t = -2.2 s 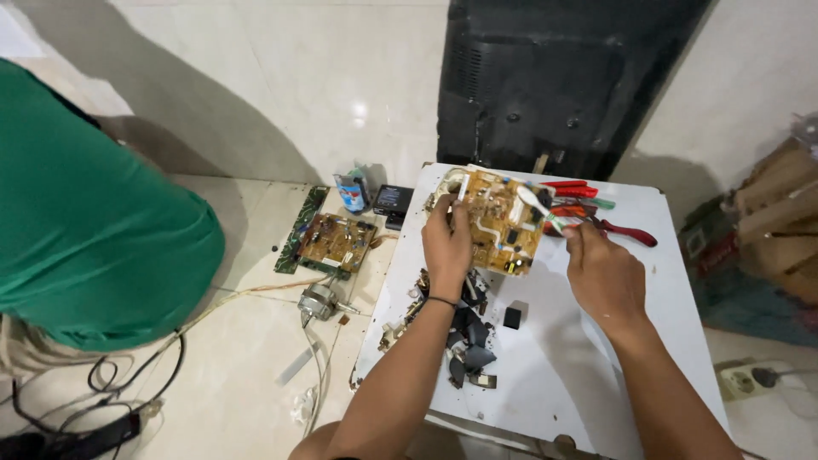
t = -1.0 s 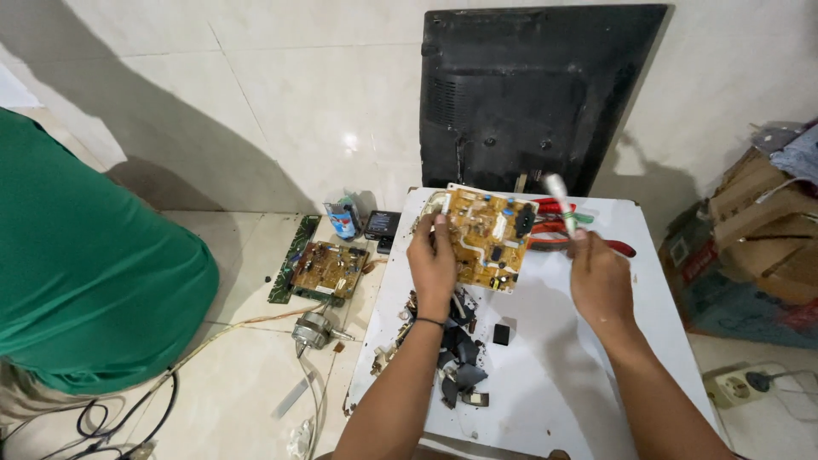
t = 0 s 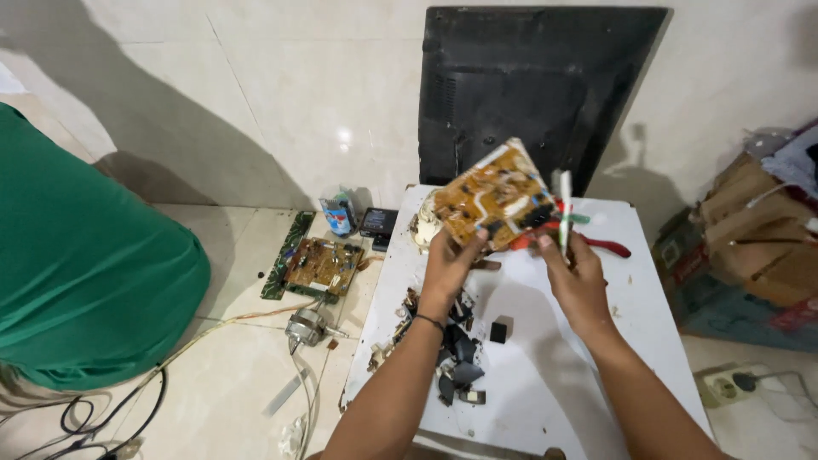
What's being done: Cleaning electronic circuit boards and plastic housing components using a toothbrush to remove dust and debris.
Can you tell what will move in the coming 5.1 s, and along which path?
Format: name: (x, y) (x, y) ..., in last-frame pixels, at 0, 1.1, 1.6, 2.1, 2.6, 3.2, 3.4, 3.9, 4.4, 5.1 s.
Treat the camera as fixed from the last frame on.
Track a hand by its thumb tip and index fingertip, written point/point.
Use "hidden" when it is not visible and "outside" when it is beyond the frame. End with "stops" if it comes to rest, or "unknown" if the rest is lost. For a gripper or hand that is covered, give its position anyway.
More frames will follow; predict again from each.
brown circuit board: (496, 198) (449, 198) (457, 198) (458, 198) (452, 193) (448, 194) (453, 200) (453, 201) (478, 211) (503, 224)
green and white toothbrush: (565, 220) (517, 241) (566, 222) (543, 229) (503, 257) (507, 259) (509, 253) (511, 245) (586, 218) (571, 255)
left hand: (486, 230)/(481, 221) (455, 239)/(447, 219) (456, 233)/(438, 214) (458, 238)/(446, 214) (454, 237)/(442, 216) (442, 222)/(416, 215) (445, 231)/(423, 216) (460, 229)/(447, 213) (474, 220)/(465, 218) (534, 260)/(455, 196)
right hand: (545, 239)/(544, 248) (526, 256)/(525, 266) (568, 240)/(566, 250) (545, 249)/(541, 252) (513, 271)/(518, 285) (522, 277)/(521, 283) (524, 267)/(529, 276) (519, 260)/(520, 283) (570, 235)/(558, 241) (540, 255)/(546, 258)

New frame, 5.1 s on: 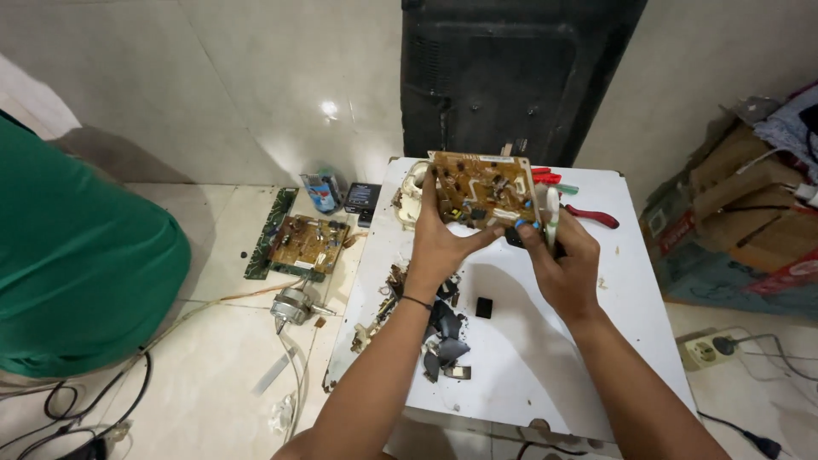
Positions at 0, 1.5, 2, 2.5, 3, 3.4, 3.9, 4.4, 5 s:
brown circuit board: (483, 193) (508, 196) (511, 199) (482, 193) (479, 199) (479, 199) (476, 196) (496, 182) (425, 157)
green and white toothbrush: (552, 224) (543, 206) (548, 206) (580, 198) (576, 204) (554, 212) (570, 201) (560, 208) (487, 224)
left hand: (514, 229)/(433, 164) (515, 231)/(460, 162) (507, 237)/(469, 176) (481, 211)/(430, 167) (475, 206)/(432, 172) (477, 209)/(434, 178) (477, 207)/(427, 175) (485, 211)/(460, 190) (406, 193)/(388, 179)
right hand: (521, 224)/(527, 227) (489, 235)/(533, 220) (497, 238)/(532, 220) (529, 215)/(520, 230) (521, 227)/(526, 215) (527, 221)/(526, 214) (538, 213)/(520, 235) (513, 227)/(517, 223) (499, 240)/(501, 250)

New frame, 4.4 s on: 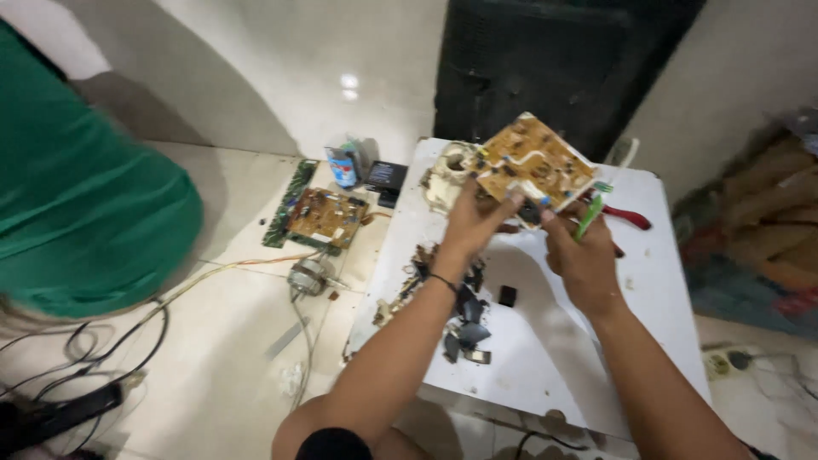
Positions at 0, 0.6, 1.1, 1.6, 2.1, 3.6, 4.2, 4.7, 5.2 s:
brown circuit board: (534, 167) (462, 136) (487, 141) (479, 140) (473, 144) (469, 151) (473, 145) (565, 186) (555, 185)
green and white toothbrush: (601, 199) (519, 210) (554, 194) (565, 189) (584, 306) (522, 271) (578, 191) (638, 187) (619, 183)
cream plastic housing: (449, 175) hidden hidden hidden hidden hidden hidden (495, 166) (492, 152)
left hand: (521, 197)/(493, 174) (440, 171)/(421, 156) (455, 174)/(433, 164) (458, 175)/(440, 156) (462, 178)/(439, 160) (442, 172)/(434, 153) (424, 172)/(422, 160) (469, 168)/(457, 145) (475, 153)/(438, 117)
right hand: (549, 215)/(552, 212) (531, 228)/(530, 238) (563, 218)/(561, 234) (569, 215)/(571, 222) (603, 338)/(597, 300) (547, 286)/(530, 272) (590, 210)/(584, 218) (602, 196)/(594, 210) (583, 211)/(604, 219)

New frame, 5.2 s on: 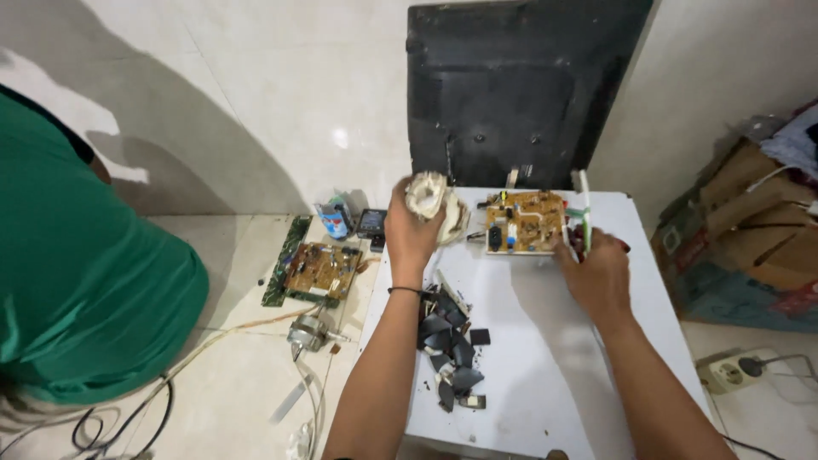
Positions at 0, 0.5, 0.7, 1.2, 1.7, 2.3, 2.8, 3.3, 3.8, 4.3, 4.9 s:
green and white toothbrush: (585, 215) (497, 215) (505, 223) (505, 228) (499, 233) (499, 237) (522, 225) (496, 239) (489, 259) (486, 262) (500, 292)
cream plastic housing: (435, 207) (442, 208) (451, 217) (463, 226) (461, 231) (473, 233) (439, 217) (443, 221) (438, 219) (438, 215) (423, 215)
left hand: (444, 203)/(407, 174) (455, 214)/(411, 166) (469, 229)/(434, 173) (481, 237)/(458, 181) (476, 243)/(455, 186) (492, 248)/(470, 191) (456, 215)/(415, 175) (458, 222)/(426, 179) (456, 211)/(413, 179) (455, 211)/(416, 180) (440, 212)/(394, 187)
right hand: (556, 244)/(579, 249) (515, 236)/(514, 233) (522, 246)/(525, 228) (519, 248)/(516, 223) (513, 253)/(511, 235) (515, 255)/(509, 235) (539, 251)/(538, 229) (510, 260)/(512, 245) (515, 279)/(506, 262) (504, 281)/(501, 267) (542, 253)/(550, 245)

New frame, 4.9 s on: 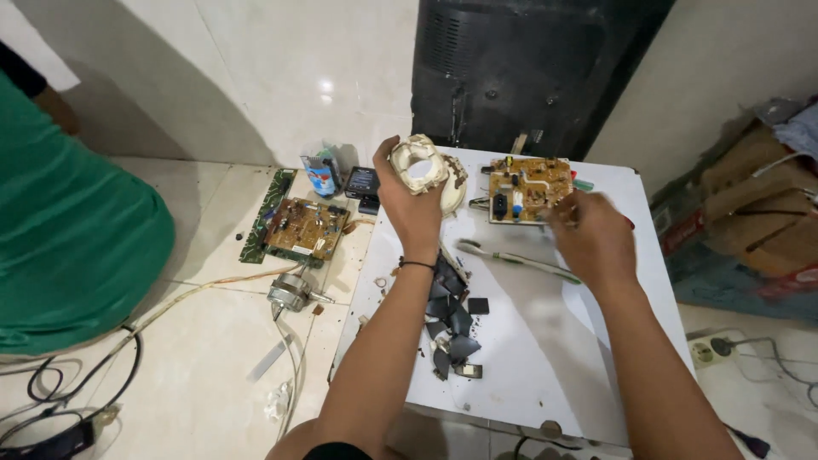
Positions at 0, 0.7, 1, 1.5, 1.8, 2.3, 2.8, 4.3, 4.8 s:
brown circuit board: (530, 190) (479, 154) (446, 171) (433, 194) (421, 213) stops
cream plastic housing: (428, 171) (404, 171) (404, 170) (424, 168) (445, 175) (469, 187) (483, 204) (481, 220) (484, 223)
red utility knife: hidden hidden (548, 166) (518, 168) (525, 146) (550, 212) (546, 215) (511, 242) (515, 246)
left hand: (447, 169)/(397, 137) (411, 168)/(358, 147) (410, 175)/(355, 148) (432, 152)/(378, 138) (462, 162)/(412, 141) (478, 192)/(440, 135) (496, 209)/(476, 149) (482, 237)/(486, 191) (485, 239)/(486, 194)
right hand: (548, 221)/(556, 213) (534, 154)/(542, 149) (467, 155)/(468, 147) (540, 179)/(542, 164) (543, 177)/(555, 146) (547, 213)/(546, 198) (539, 223)/(553, 217) (528, 249)/(526, 233) (530, 251)/(529, 234)

